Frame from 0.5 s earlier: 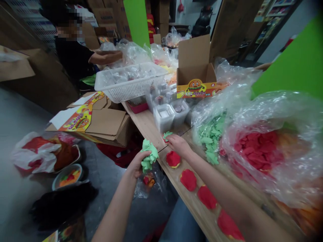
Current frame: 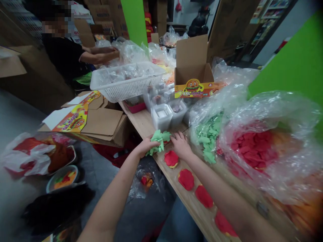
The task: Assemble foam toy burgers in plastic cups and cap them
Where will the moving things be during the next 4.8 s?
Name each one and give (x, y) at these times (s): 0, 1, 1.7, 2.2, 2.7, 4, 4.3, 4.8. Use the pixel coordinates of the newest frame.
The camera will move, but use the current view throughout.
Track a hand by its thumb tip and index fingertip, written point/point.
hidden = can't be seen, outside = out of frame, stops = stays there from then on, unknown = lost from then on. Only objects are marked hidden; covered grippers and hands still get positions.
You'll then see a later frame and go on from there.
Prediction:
bunch of green foam lettuce: (156, 142) (151, 178) (165, 174) (168, 196) (169, 192) (185, 210) (195, 227) (195, 220)
green foam lettuce leaf: hidden hidden hidden (178, 187) (187, 177) (191, 177) stops
green foam lettuce leaf: hidden hidden hidden hidden hidden (234, 189) (208, 194) (211, 192)
left hand: (161, 144)/(161, 137) (157, 175)/(157, 167) (168, 177)/(169, 166) (174, 186)/(173, 176) (175, 196)/(176, 184) (196, 205)/(193, 190) (201, 226)/(209, 204) (196, 221)/(211, 201)
right hand: (175, 144)/(171, 137) (174, 155)/(173, 156) (185, 166)/(178, 157) (188, 186)/(189, 184) (189, 194)/(186, 188) (236, 205)/(232, 196) (219, 217)/(212, 201) (222, 221)/(215, 200)

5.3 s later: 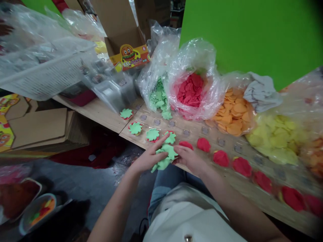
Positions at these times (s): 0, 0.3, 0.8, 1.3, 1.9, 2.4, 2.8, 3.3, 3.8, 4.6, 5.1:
bunch of green foam lettuce: (163, 160) (164, 162) (175, 162) (184, 161) (196, 159) (188, 151) (202, 154) (206, 153) (210, 152) (215, 162) (216, 161)
green foam lettuce leaf: (170, 152) (187, 144) (184, 147) stops
green foam lettuce leaf: hidden hidden hidden hidden (210, 151) (204, 143) stops
green foam lettuce leaf: hidden hidden hidden hidden hidden hidden hidden hidden (213, 148) (221, 156) (220, 155)
left hand: (167, 153)/(168, 135) (172, 153)/(172, 142) (177, 162)/(181, 144) (175, 165)/(179, 147) (208, 150)/(207, 148) (198, 146)/(197, 142) (203, 155)/(203, 144) (203, 162)/(208, 148) (211, 142)/(211, 139) (219, 165)/(227, 159) (217, 168)/(227, 162)
right hand: (177, 147)/(172, 146) (193, 143)/(192, 140) (195, 159)/(192, 148) (190, 162)/(191, 150) (218, 147)/(213, 148) (208, 142)/(205, 140) (217, 145)/(214, 138) (217, 153)/(212, 143) (221, 152)/(216, 145) (228, 166)/(225, 157) (234, 166)/(231, 157)

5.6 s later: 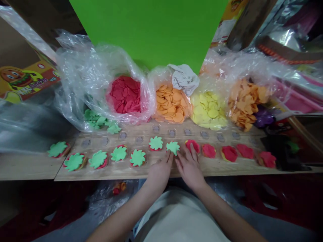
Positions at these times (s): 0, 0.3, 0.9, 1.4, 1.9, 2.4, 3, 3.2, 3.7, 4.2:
bunch of green foam lettuce: (160, 159) (159, 158) (175, 163) hidden hidden hidden hidden hidden hidden hidden
green foam lettuce leaf: hidden hidden (178, 148) (193, 148) (192, 148) (193, 144) stops
left hand: (165, 167)/(174, 154) (159, 147)/(160, 143) (176, 153)/(177, 148) (185, 160)/(190, 151) (186, 165)/(195, 153) (187, 160)/(194, 148) (190, 165)/(197, 152) (190, 167)/(199, 153) (189, 163)/(198, 152) (189, 155)/(194, 144)
right hand: (179, 160)/(179, 152) (178, 163)/(175, 156) (186, 147)/(185, 150) (196, 145)/(195, 141) (199, 148)/(197, 145) (201, 154)/(201, 146) (200, 157)/(201, 147) (202, 155)/(200, 144) (202, 165)/(199, 150) (205, 154)/(200, 141)

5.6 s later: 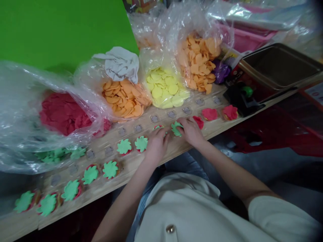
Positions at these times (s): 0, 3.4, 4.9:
right hand: (178, 127)/(177, 122) (154, 143)/(148, 140) (206, 124)/(207, 120)

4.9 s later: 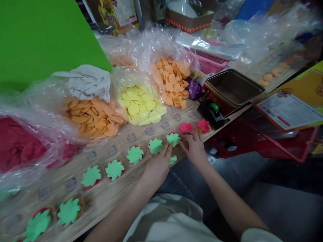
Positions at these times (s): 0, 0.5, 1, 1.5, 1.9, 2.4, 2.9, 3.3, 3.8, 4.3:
small bunch of green foam lettuce: (173, 160) (172, 157) (169, 156) (162, 168) (173, 147) (180, 139) (181, 134) (181, 131) (182, 126) (191, 147)
green foam lettuce leaf: hidden hidden hidden (178, 149) (193, 132) (187, 127) stops
left hand: (165, 164)/(173, 145) (163, 160)/(173, 143) (179, 164)/(171, 140) (174, 166)/(175, 150) (179, 145)/(177, 140) (185, 141)/(186, 131) (185, 142)/(188, 132) (183, 139)/(187, 130) (191, 129)/(190, 126) (195, 140)/(194, 135)
right hand: (182, 142)/(183, 138) (181, 148)/(180, 139) (175, 149)/(172, 148) (183, 144)/(179, 141) (195, 132)/(194, 130) (192, 138)/(188, 130) (198, 137)/(192, 128) (200, 138)/(193, 128) (203, 137)/(199, 127) (199, 138)/(196, 135)

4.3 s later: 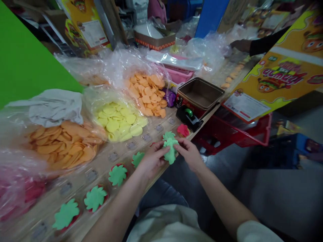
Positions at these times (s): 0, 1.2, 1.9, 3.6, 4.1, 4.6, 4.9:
green foam lettuce leaf: (171, 145) (185, 131) (185, 131) (185, 131) (185, 131) (185, 131) hidden
bunch of orange foam buns: hidden hidden hidden hidden (145, 90) (148, 91) (146, 100)
left hand: (172, 148)/(172, 142) (179, 140)/(182, 132) (181, 134)/(187, 125) unknown
right hand: (177, 145)/(175, 142) (192, 136)/(189, 128) (193, 134)/(188, 125) (135, 155)/(129, 150) (135, 88)/(142, 85) (145, 90)/(147, 86) (147, 93)/(143, 95)

